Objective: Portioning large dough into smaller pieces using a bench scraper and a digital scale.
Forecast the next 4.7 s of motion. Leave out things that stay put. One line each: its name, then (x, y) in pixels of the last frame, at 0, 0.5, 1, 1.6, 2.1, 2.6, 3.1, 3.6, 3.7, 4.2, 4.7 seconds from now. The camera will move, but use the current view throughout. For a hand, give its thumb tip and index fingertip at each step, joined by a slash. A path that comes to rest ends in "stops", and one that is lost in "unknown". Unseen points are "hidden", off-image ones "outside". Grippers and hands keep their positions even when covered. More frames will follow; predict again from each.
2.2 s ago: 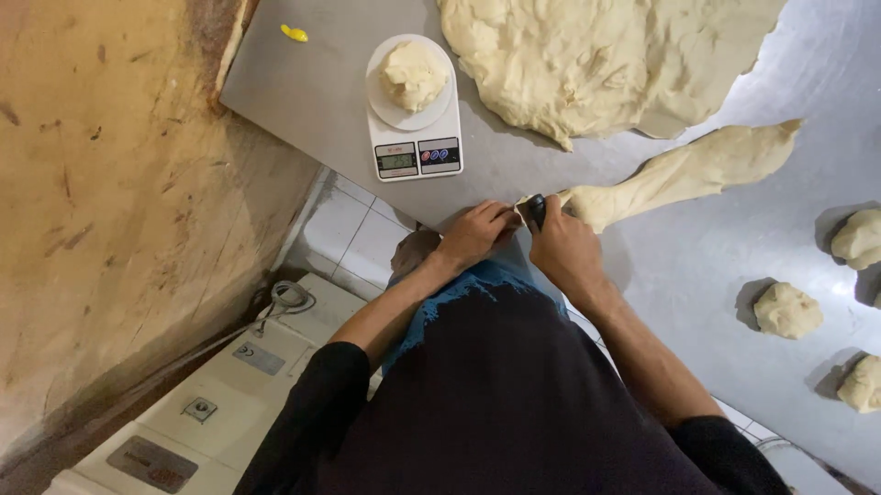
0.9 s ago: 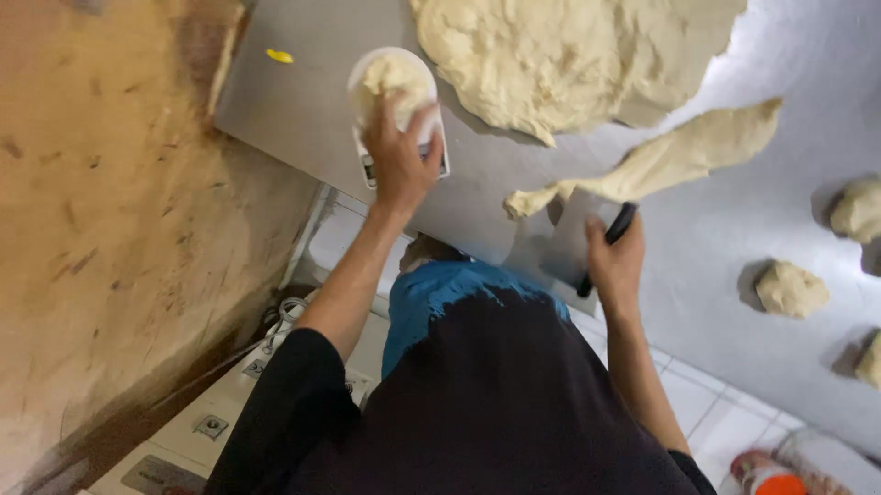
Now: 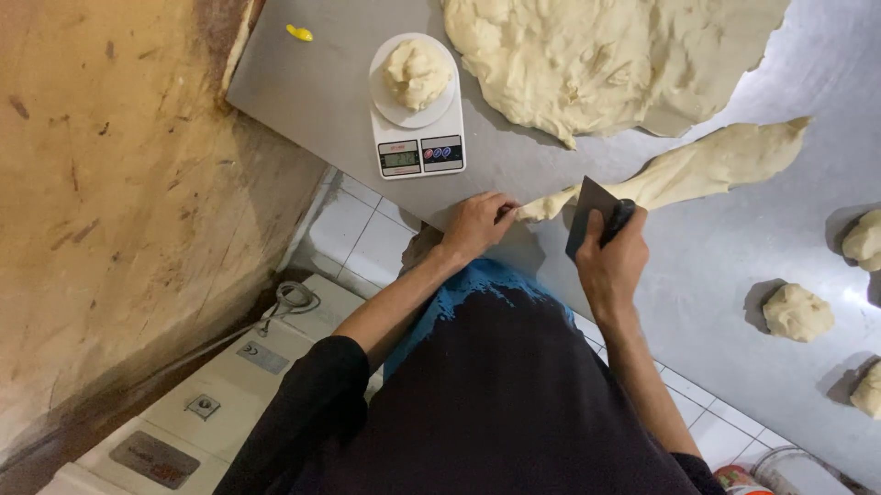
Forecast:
bench scraper with black handle: (595, 220) (590, 208) (590, 208) (590, 208) (590, 208) (590, 208) (590, 208) (590, 208) (590, 208) (766, 271) (662, 197)
long strip of dough: (681, 169) (673, 162) (673, 162) (673, 162) (673, 162) (673, 162) (673, 162) (673, 162) (673, 162) (719, 198) (719, 184)
dough ball: (416, 74) (405, 74) hidden hidden (410, 84) (410, 84) (403, 85) (732, 222) (798, 249) stops
left hand: (515, 210)/(513, 204) (415, 120)/(375, 56) (432, 90)/(433, 49) (436, 54)/(439, 36) (307, 115)/(300, 102) (336, 122)/(320, 99) (427, 177)/(372, 101) (468, 193)/(462, 148) (510, 215)/(511, 173) (616, 229)/(612, 195) (596, 235)/(609, 220)
right hand: (589, 211)/(615, 213) (510, 142)/(514, 128) (434, 83)/(434, 73) (582, 29)/(581, 7) (582, 44)/(580, 40) (521, 46)/(527, 37) (395, 88)/(395, 69) (693, 220)/(744, 201) (641, 221)/(684, 207) (747, 268)/(771, 261) (677, 215)/(695, 207)

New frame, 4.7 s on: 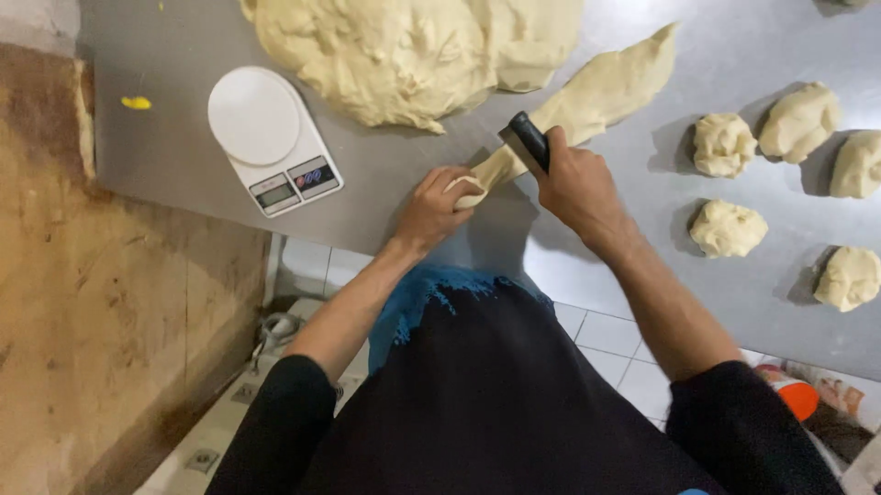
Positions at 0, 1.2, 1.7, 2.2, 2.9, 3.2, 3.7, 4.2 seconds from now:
bench scraper with black handle: (524, 144) (443, 174) (588, 247) (613, 237) (442, 215) (403, 208) (395, 163) (403, 199)
long strip of dough: (578, 110) (496, 87) (572, 73) (687, 64) (448, 173) (422, 162) (451, 172) (451, 172)
dough ball: hidden (203, 123) (219, 136) stops
left hand: (474, 203)/(478, 186) (229, 136)/(152, 108) (530, 137)/(548, 95) (667, 73)/(692, 38) (407, 192)/(405, 179) (379, 197)/(375, 194) (330, 199)/(327, 179) (195, 120)/(212, 107)
right hand: (537, 161)/(551, 147) (430, 176)/(449, 169) (586, 243)/(605, 231) (610, 237)/(625, 223) (445, 212)/(465, 203) (407, 216)/(431, 196) (406, 189)/(424, 170) (409, 200)/(431, 188)

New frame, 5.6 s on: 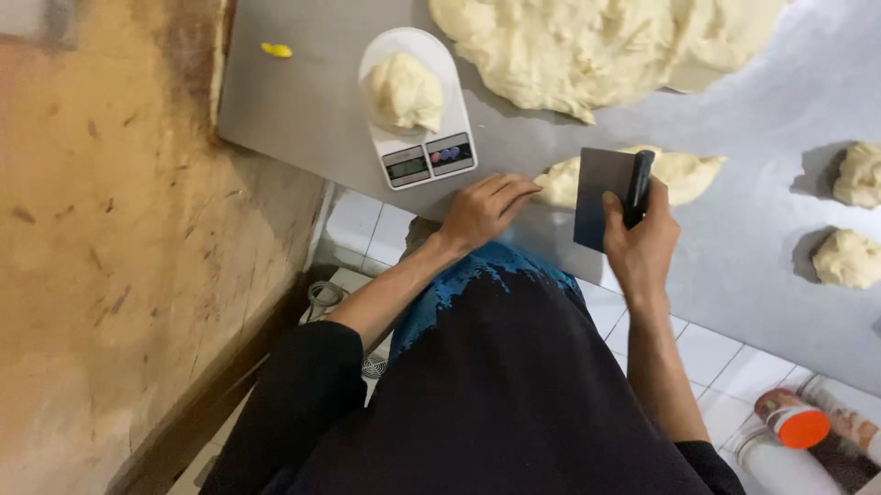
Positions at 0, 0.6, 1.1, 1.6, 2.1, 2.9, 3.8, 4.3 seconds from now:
long strip of dough: (647, 172) (668, 174) stops
left hand: (530, 202)/(533, 187) (416, 102)/(394, 47) (432, 94)/(434, 63) (313, 136)/(283, 111) (324, 140)/(301, 109) (436, 94)/(411, 30) (331, 105)/(286, 73) (333, 122)/(301, 86)
right hand: (609, 196)/(640, 178) (424, 105)/(419, 92) (605, 32)/(618, 13) (553, 66)/(586, 21) (562, 67)/(588, 30) (428, 93)/(422, 83) (556, 78)/(592, 32) (557, 78)/(593, 33)

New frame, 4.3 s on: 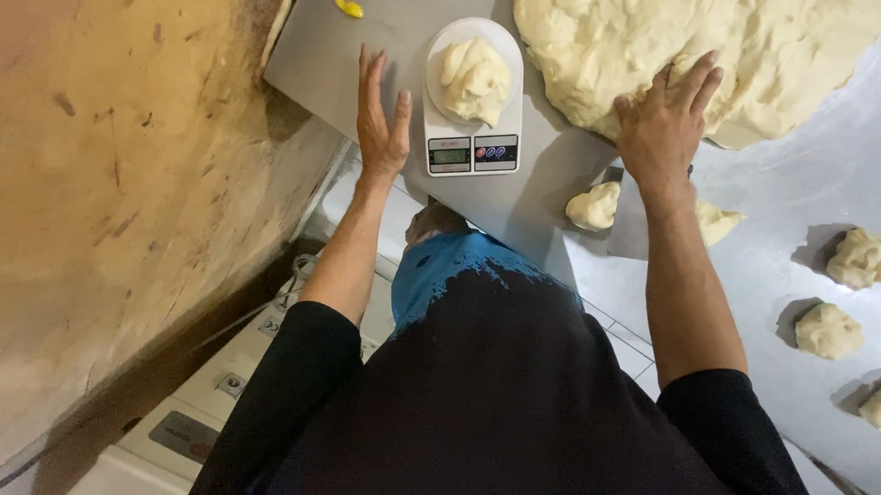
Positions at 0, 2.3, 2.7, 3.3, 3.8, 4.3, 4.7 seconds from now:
bench scraper with black handle: (629, 223) (629, 223) (629, 223) (629, 223) (629, 223) (629, 223) (616, 193)
dough ball: (475, 80) (517, 74) (486, 81) (486, 81) (475, 77) (874, 216) outside
left hand: (405, 94)/(382, 52) (492, 132)/(495, 101) (495, 97)/(487, 65) (399, 135)/(378, 106) (497, 181)/(466, 115) (506, 168)/(461, 105) (612, 231)/(615, 184)
right hand: (623, 105)/(668, 70) (484, 104)/(488, 90) (518, 131)/(533, 86) (656, 145)/(654, 137) (467, 109)/(477, 64) (852, 227)/outside (681, 223)/(728, 229)

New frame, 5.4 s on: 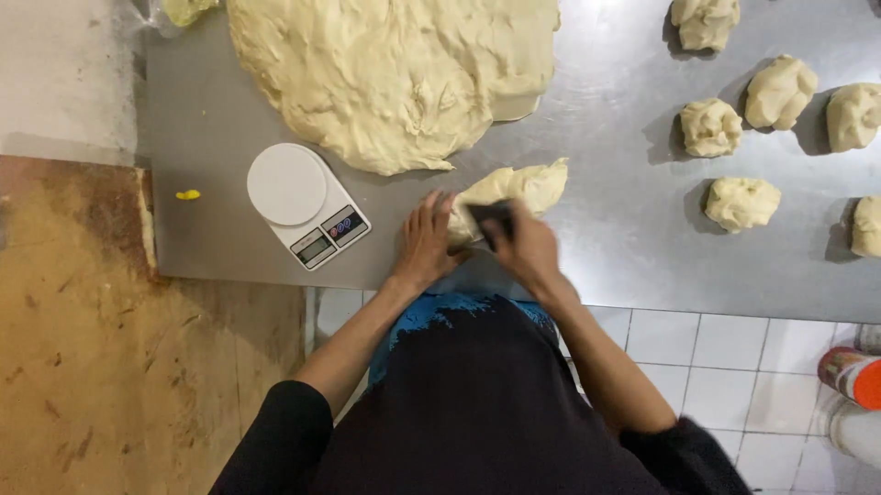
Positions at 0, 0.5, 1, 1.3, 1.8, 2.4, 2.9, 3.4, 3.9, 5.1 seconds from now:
bench scraper with black handle: (490, 220) (576, 183) (476, 200) (476, 206) (510, 181) (551, 216) (531, 199) (560, 212) (700, 306) (485, 211)
long strip of dough: (509, 193) (493, 197) (477, 197) (480, 191) (484, 197) (489, 203) (453, 219) (485, 202) (485, 202) (468, 200)
dough ball: hidden hidden hidden (408, 229) (291, 178) (290, 173) (290, 173) (271, 153) (652, 205) (652, 205)
left hand: (468, 257)/(452, 193) (453, 237)/(472, 208) (430, 256)/(433, 238) (410, 244)/(385, 210) (268, 172)/(268, 155) (489, 199)/(471, 176) (434, 228)/(435, 213) (275, 165)/(263, 151) (570, 199)/(564, 137) (442, 246)/(442, 226)
right hand: (492, 217)/(510, 200) (566, 162)/(574, 167) (446, 207)/(460, 192) (435, 200)/(451, 190) (460, 170)/(476, 155) (528, 203)/(536, 188) (495, 193)/(511, 182) (545, 196)/(562, 188) (719, 295)/(732, 294) (462, 217)/(476, 200)

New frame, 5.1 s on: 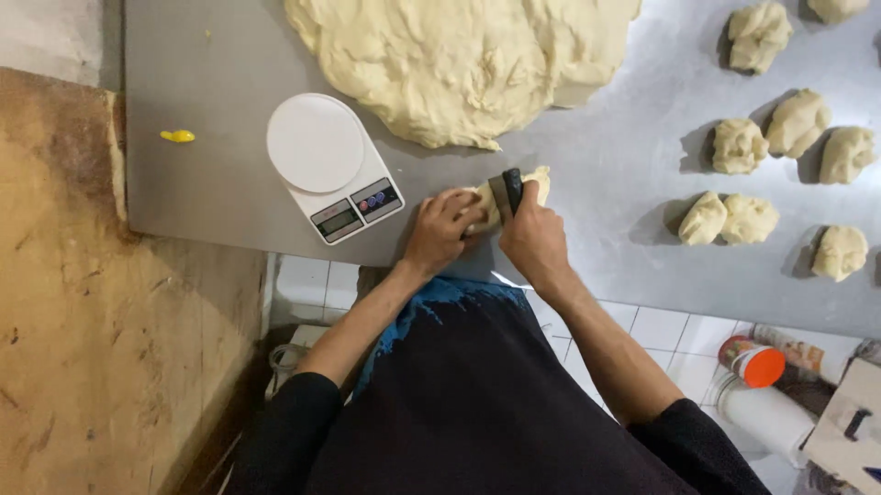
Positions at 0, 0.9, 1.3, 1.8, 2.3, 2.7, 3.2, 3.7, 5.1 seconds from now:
bench scraper with black handle: (507, 193) (571, 223) (639, 233) (649, 232) (525, 173) (545, 236) (596, 236) (578, 215) (486, 206)
long strip of dough: (520, 190) (522, 186) (561, 182) (562, 188) (541, 176) (536, 167) (536, 167) (519, 197) (519, 185)
left hand: (476, 233)/(482, 212) (363, 166)/(330, 126) (567, 189)/(555, 161) (517, 208)/(516, 187) (506, 205)/(494, 196) (412, 163)/(395, 148) (430, 143)/(416, 115) (517, 207)/(502, 185) (263, 125)/(259, 99)
right hand: (506, 205)/(527, 189) (566, 224)/(588, 218) (636, 224)/(658, 215) (646, 224)/(671, 213) (525, 197)/(541, 179) (540, 235)/(564, 226) (591, 228)/(609, 222) (579, 205)/(597, 200) (484, 210)/(507, 197)

